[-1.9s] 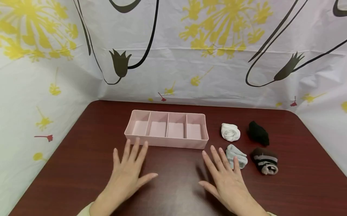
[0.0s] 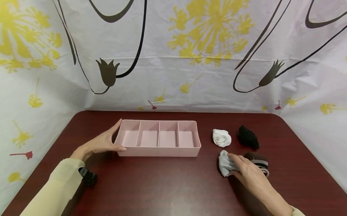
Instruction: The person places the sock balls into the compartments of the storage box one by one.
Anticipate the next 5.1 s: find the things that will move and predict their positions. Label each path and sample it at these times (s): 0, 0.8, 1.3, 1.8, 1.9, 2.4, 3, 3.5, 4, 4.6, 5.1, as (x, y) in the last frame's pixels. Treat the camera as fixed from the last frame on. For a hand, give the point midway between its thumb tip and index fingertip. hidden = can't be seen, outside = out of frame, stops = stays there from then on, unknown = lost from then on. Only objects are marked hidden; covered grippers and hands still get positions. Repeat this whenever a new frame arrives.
light gray sock ball: (228, 163) (214, 141) (195, 131) (188, 133) (187, 135) (187, 137) stops
right hand: (232, 164) (220, 143) (200, 132) (193, 132) (192, 134) (191, 136) (191, 138) (189, 137) (214, 142) (263, 159) (261, 164)

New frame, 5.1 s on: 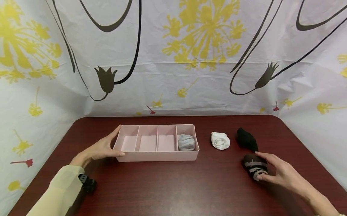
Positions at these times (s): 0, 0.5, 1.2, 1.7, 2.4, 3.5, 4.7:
brown striped sock ball: (255, 167) (255, 167) (250, 164) (236, 154) (200, 136) (171, 134) (165, 139)
right hand: (260, 166) (260, 166) (256, 163) (242, 153) (206, 135) (176, 132) (168, 135)

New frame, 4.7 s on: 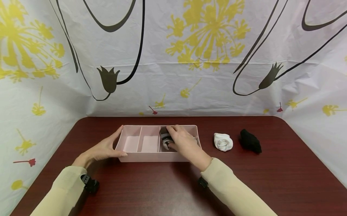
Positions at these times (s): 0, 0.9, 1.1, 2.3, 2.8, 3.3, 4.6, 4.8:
right hand: (171, 136) (172, 138) (173, 138) (170, 141) (189, 135) (220, 134) (225, 138) (224, 139)

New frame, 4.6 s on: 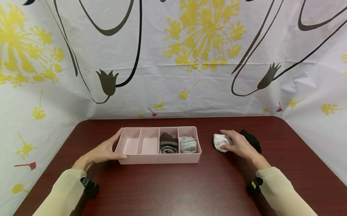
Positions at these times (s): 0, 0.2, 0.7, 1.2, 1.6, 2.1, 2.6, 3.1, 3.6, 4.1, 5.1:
white sock ball: (222, 142) (222, 142) (221, 144) (219, 136) (211, 129) (191, 128) (172, 129) (162, 132) (154, 135) (152, 137) (147, 142)
right hand: (224, 139) (224, 139) (224, 143) (224, 135) (216, 130) (196, 128) (177, 130) (166, 133) (158, 135) (155, 136) (149, 141)

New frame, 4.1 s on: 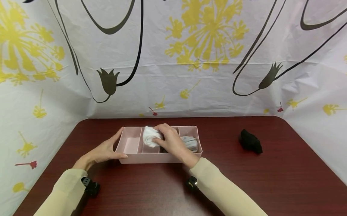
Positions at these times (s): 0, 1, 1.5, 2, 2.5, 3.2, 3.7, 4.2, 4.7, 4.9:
white sock ball: (152, 137) (148, 142) (148, 143) (148, 145) stops
right hand: (156, 135) (150, 140) (151, 143) (151, 144) (150, 143) (168, 139) (211, 133) (246, 133) (257, 137) (258, 137)

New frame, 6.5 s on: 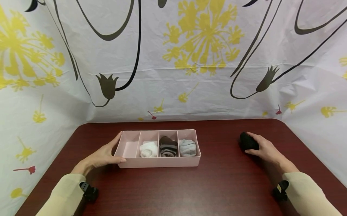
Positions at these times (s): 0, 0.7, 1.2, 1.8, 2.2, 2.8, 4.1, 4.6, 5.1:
black sock ball: (249, 142) (249, 142) (247, 139) (232, 134) (215, 130) (188, 128) (146, 132) (136, 134) (131, 135)
right hand: (249, 142) (250, 142) (248, 140) (233, 134) (217, 131) (190, 129) (148, 133) (139, 135) (133, 136)

